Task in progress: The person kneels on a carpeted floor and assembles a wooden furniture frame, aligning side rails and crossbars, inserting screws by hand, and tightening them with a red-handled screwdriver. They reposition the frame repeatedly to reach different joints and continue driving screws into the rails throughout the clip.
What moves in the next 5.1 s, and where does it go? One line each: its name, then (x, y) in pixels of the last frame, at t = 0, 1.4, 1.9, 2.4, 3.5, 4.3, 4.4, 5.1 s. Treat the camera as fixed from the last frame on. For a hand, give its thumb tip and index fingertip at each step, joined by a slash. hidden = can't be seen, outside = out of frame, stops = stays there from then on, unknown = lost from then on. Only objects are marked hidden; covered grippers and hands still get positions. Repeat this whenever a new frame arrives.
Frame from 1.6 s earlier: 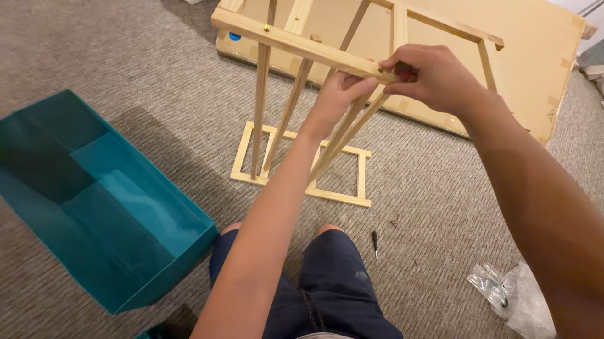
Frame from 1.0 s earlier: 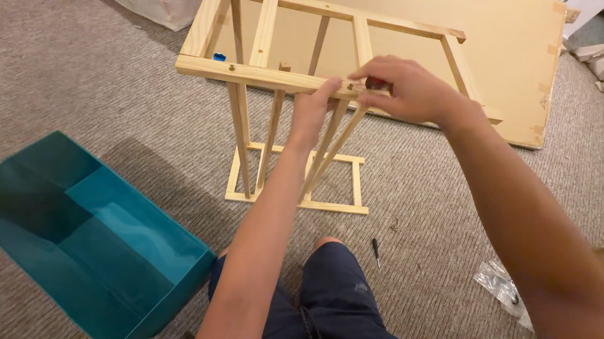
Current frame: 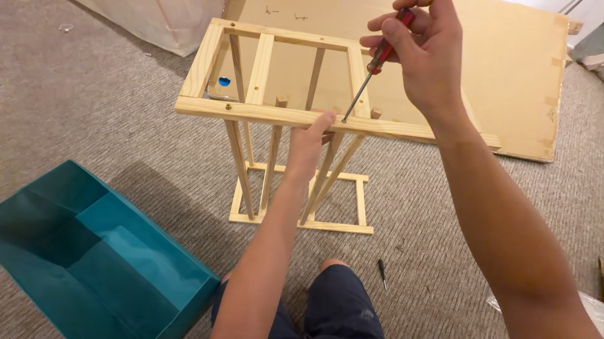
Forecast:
wooden furniture frame: (302, 118) (330, 124) (328, 124) (328, 126) stops
red-handled screwdriver: (376, 66) (360, 66) (358, 72) (355, 72) (362, 77) (358, 78) stops
left hand: (331, 114)/(334, 115) (345, 125)/(340, 109) (346, 127)/(341, 117) (348, 129)/(344, 117) (338, 140)/(334, 125) stops
right hand: (389, 22)/(399, 7) (363, 65)/(359, 42) (356, 69)/(357, 57) (358, 78)/(364, 60) (364, 71)/(384, 60) (358, 79)/(374, 68) (357, 79)/(380, 68) (364, 80)/(368, 63)

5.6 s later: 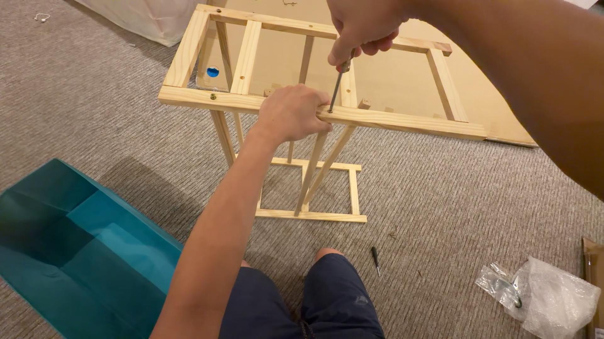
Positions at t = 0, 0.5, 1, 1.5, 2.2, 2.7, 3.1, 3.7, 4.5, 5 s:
wooden furniture frame: (313, 119) (317, 115) (315, 123) (325, 126) (344, 121) (344, 121) (344, 121) (340, 130) (332, 134) (330, 133)
red-handled screwdriver: (343, 66) (415, 26) (412, 305) (395, 279) stops
small brass screw: (330, 111) (347, 120) stops
small brass screw: hidden hidden hidden hidden hidden hidden hidden (448, 177) (362, 105) (360, 105)
left hand: (327, 131)/(320, 117) (327, 128)/(322, 112) (323, 137)/(312, 114) (321, 142)/(315, 110) (314, 149)/(307, 147) (291, 151)/(296, 148) (337, 103)/(361, 116) (347, 93)/(376, 120) (349, 113)/(363, 115) (353, 122)/(358, 117)
right hand: (341, 69)/(367, 55) (445, 36)/(454, 22) (401, 298)/(405, 294) (388, 260)/(399, 253) (386, 235)/(389, 232) (387, 234)/(388, 232) (405, 222)/(405, 220) (454, 176)/(458, 173) (366, 98)/(365, 93) (363, 105)/(366, 103)

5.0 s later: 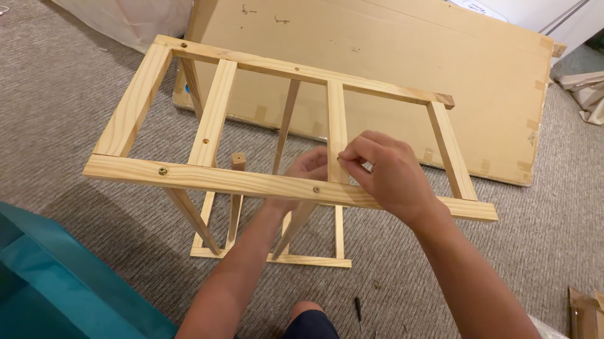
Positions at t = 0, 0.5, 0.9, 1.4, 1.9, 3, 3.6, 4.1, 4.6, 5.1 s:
red-handled screwdriver: (377, 337) (377, 337) (377, 337) (377, 337) (377, 337) (377, 337) outside (552, 259) (401, 128) (390, 119)
left hand: (334, 166)/(341, 158) (336, 168)/(341, 157) (336, 166)/(344, 158) (341, 172)/(345, 158) (339, 173)/(347, 158) (336, 150)/(350, 166) stops
right hand: (343, 159)/(347, 156) (342, 158)/(344, 153) (348, 159)/(348, 153) (347, 168)/(349, 164) (348, 157)/(349, 154) (459, 253)/(449, 250) outside (554, 282)/(571, 262) (426, 116)/(426, 101) (416, 111)/(412, 94)

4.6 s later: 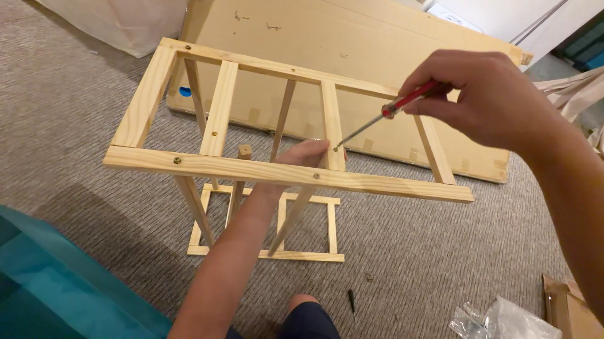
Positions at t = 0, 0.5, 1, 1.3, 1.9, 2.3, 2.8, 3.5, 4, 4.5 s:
wooden furniture frame: (300, 175) (302, 175) (301, 175) (302, 174) (300, 176) (315, 183) (313, 183) (307, 180) stops
red-handled screwdriver: (390, 110) (377, 101) (367, 99) (365, 105) (346, 98) (337, 100) (346, 98) (293, 94) (341, 102) (355, 124)
small brass screw: (336, 148) (336, 146) (336, 146) (336, 147) (334, 148) (352, 151) (358, 152) (338, 149) (338, 148) (344, 148)
left hand: (326, 140)/(342, 152) (327, 139)/(343, 151) (326, 139)/(343, 151) (327, 138)/(343, 152) (323, 154)/(344, 153) (340, 161)/(356, 154) (337, 159)/(350, 156) (335, 152)/(350, 147) (328, 147)/(344, 145) (329, 153)/(343, 147)
right hand: (411, 105)/(411, 91) (402, 101)/(398, 86) (384, 94)/(381, 88) (374, 91)/(394, 97) (375, 102)/(376, 89) (407, 106)/(427, 95) (423, 94)/(419, 84) (358, 95)/(360, 77) (360, 83)/(363, 69) (345, 137)/(366, 148)

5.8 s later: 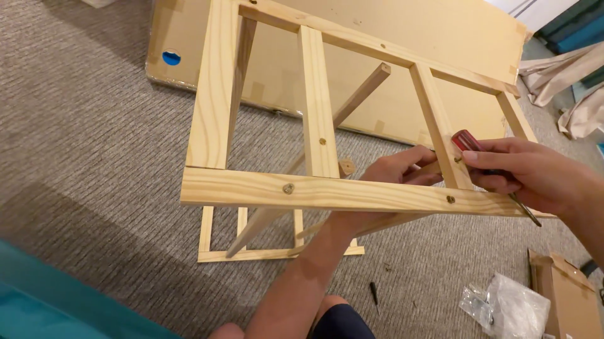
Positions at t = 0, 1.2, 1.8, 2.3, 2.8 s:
wooden furniture frame: (396, 197) (367, 183) (371, 175) (360, 146) (343, 180)
red-handled screwdriver: (496, 175) (444, 241) (403, 195) (372, 160) (411, 146)
small brass screw: (459, 158) (418, 146) (416, 141) hidden hidden
left hand: (433, 180)/(437, 163) (348, 242)/(341, 238) (402, 162)/(442, 148) (386, 150)/(431, 138) (365, 117)/(373, 106)
right hand: (469, 153)/(455, 163) (430, 230)/(431, 223) (394, 179)/(391, 156) (371, 150)/(367, 137) (412, 144)/(405, 136)

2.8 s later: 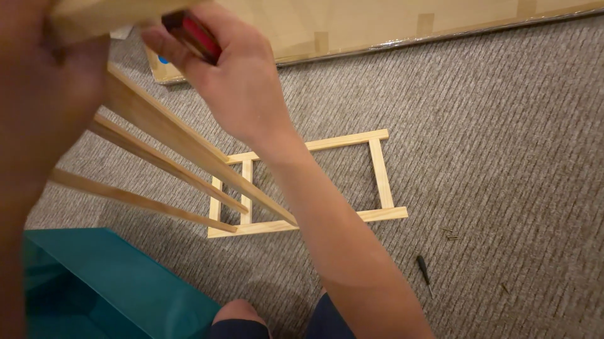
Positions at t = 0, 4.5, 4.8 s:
red-handled screwdriver: (194, 36) (208, 13) (204, 32)
right hand: (151, 40)/(164, 30) (166, 8)/(190, 19) (169, 36)/(178, 13)

